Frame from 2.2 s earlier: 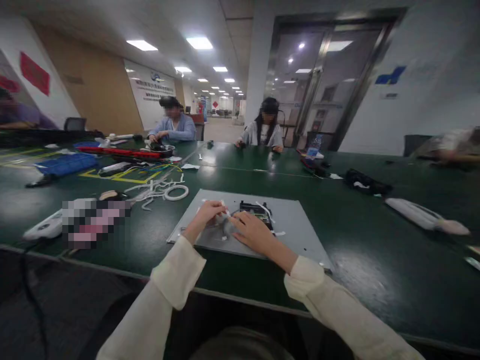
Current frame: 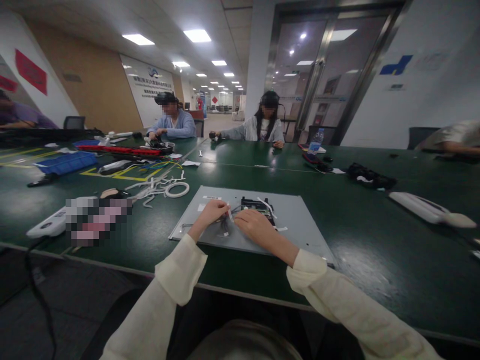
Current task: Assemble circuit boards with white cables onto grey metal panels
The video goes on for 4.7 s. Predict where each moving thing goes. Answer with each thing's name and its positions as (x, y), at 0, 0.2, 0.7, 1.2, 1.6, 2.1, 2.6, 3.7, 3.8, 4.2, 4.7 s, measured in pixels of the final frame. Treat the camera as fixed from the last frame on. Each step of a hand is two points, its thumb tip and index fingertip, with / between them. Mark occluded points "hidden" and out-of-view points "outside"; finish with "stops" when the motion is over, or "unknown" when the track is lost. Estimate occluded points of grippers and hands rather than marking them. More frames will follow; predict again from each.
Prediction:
grey metal panel: (252, 223) (252, 223) (252, 223) (252, 223) (252, 223) (252, 223) (250, 223) (332, 214) (340, 215) (367, 225) (373, 228)
circuit board in black frame with cables: (257, 210) (256, 210) (256, 210) (256, 210) (256, 211) (256, 212) (256, 212) (325, 205) (330, 206) (359, 215) (372, 220)
white tape strip: (268, 206) (268, 206) (268, 206) (268, 206) (268, 206) (268, 206) (268, 206) (326, 220) (330, 221) (353, 225) hidden
left hand: (230, 208)/(226, 217) (229, 210)/(226, 216) (230, 211)/(227, 214) (229, 212)/(227, 214) (229, 211)/(227, 209) (227, 208)/(227, 209) (224, 208)/(223, 202) (222, 205)/(223, 205) stops
right hand: (238, 224)/(236, 225) (236, 227)/(232, 225) (235, 229)/(233, 228) (234, 229)/(233, 230) (233, 228)/(234, 231) (232, 234)/(233, 233) (228, 247)/(222, 232) (282, 197)/(284, 191) (287, 197)/(289, 191) (311, 197)/(314, 193) (321, 207)/(328, 202)

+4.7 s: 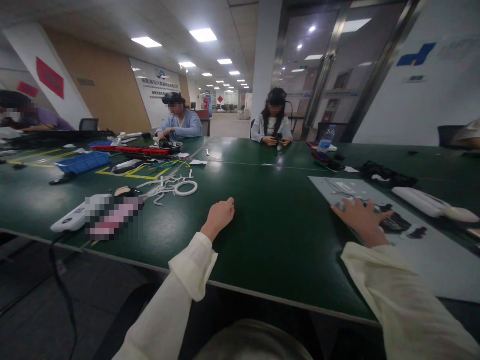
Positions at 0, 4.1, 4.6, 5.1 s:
grey metal panel: (394, 230) (405, 228) stops
circuit board in black frame with cables: (392, 221) hidden hidden (305, 191)
left hand: (233, 206)/(233, 206) (235, 209)/(235, 206) (235, 209)/(236, 206) (234, 197)/(234, 196)

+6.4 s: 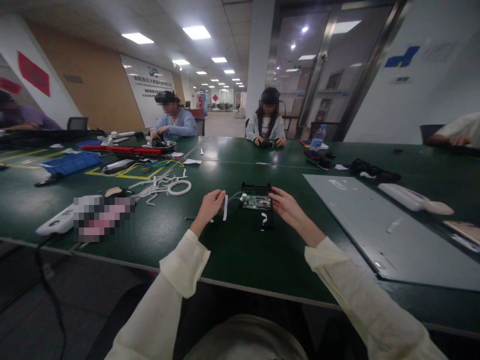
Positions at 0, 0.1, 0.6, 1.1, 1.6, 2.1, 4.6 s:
circuit board in black frame with cables: (257, 200) (256, 200) (260, 208) (257, 211) (258, 212) (258, 212) (264, 215)
white tape strip: (263, 222) (263, 222) (268, 224) (267, 225) (264, 224) (272, 201) (245, 217)
left hand: (226, 192)/(226, 200) (225, 192)/(226, 200) (231, 201)/(231, 205) (231, 203)/(231, 206) (230, 204)/(231, 205) (229, 204)/(228, 205) (254, 205)/(256, 207)
right hand: (270, 196)/(270, 187) (269, 196)/(270, 187) (270, 200)/(270, 191) (269, 215)/(267, 218) (265, 224)/(268, 228) (276, 198)/(275, 203) unknown

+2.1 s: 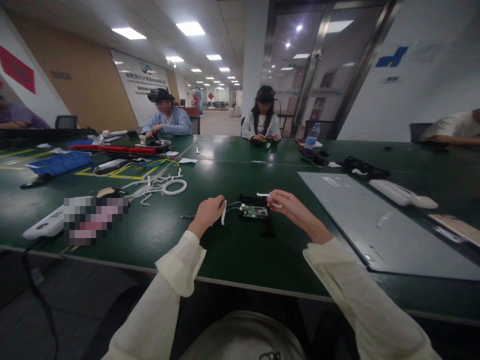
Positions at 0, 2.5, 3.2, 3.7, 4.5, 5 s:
white tape strip: (268, 198) (242, 215) (243, 216) (242, 215) (217, 202) (215, 202)
white tape strip: (385, 218) hidden (242, 198) (235, 197) (219, 192) (219, 193)
left hand: (225, 203)/(224, 203) (251, 202)/(252, 205) (252, 204)/(253, 205) (252, 203)/(253, 203) (227, 195)/(230, 192) (230, 192)/(231, 194)

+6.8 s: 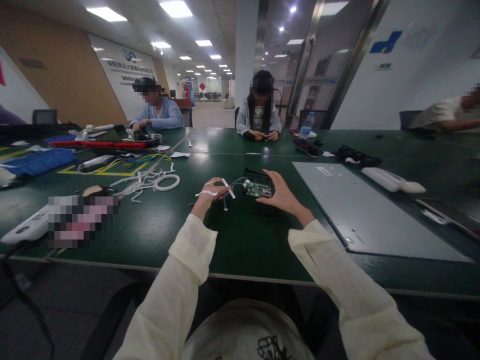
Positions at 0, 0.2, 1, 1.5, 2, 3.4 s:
grey metal panel: (361, 204) (361, 204) (361, 204) (361, 204) (358, 203) (271, 200)
circuit board in black frame with cables: (258, 186) (258, 185) (262, 181) (255, 185) (254, 184) (245, 176)
white tape strip: (206, 193) (207, 193) (222, 200) (225, 201) (228, 202) (219, 195)
white tape strip: (229, 188) (229, 188) (236, 178) (227, 181) (226, 176) (222, 169)
left hand: (233, 188)/(226, 183) (233, 188)/(226, 182) (241, 183)/(239, 196) (248, 187)/(245, 186) (247, 188)/(244, 186) (237, 179)/(231, 175)
right hand: (258, 201)/(264, 171) (258, 200)/(265, 170) (258, 192)/(272, 167) (250, 193)/(264, 171) (301, 186)/(311, 181) (237, 221)/(230, 210)

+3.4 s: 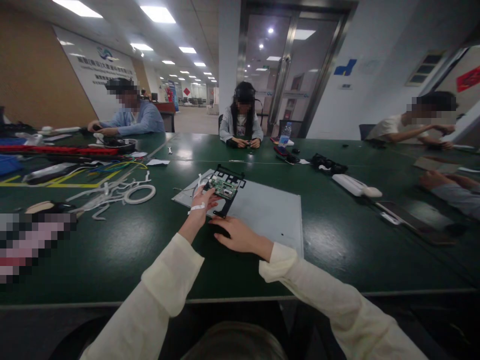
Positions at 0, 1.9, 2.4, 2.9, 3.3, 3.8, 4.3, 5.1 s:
grey metal panel: (249, 212) (230, 220) (229, 221) (227, 222) (223, 222) stops
circuit board in black frame with cables: (223, 187) (233, 205) (230, 208) (230, 208) (230, 208) (227, 208) (223, 210) (225, 206)
white tape strip: (197, 207) (195, 219) (171, 215) (173, 235) (176, 244) (176, 247) (168, 246) (168, 242)
white tape strip: hidden hidden (176, 201) (171, 220) (177, 227) (176, 230) (171, 230) (170, 226)
white tape strip: (199, 180) (202, 201) (199, 208) (199, 208) (199, 208) (197, 212) (195, 213) (192, 213)
left hand: (216, 189)/(210, 185) (221, 213)/(220, 209) (195, 200)/(193, 187) (195, 218)/(177, 203) (200, 229)/(181, 212) (198, 229)/(180, 214) (183, 225)/(182, 218) (179, 222)/(179, 218)
right hand: (215, 236)/(208, 224) (207, 274)/(194, 259) (208, 275)/(196, 259) (211, 267)/(199, 256) (211, 268)/(197, 260) (231, 219)/(233, 196) (229, 219)/(228, 203) (202, 226)/(198, 220)

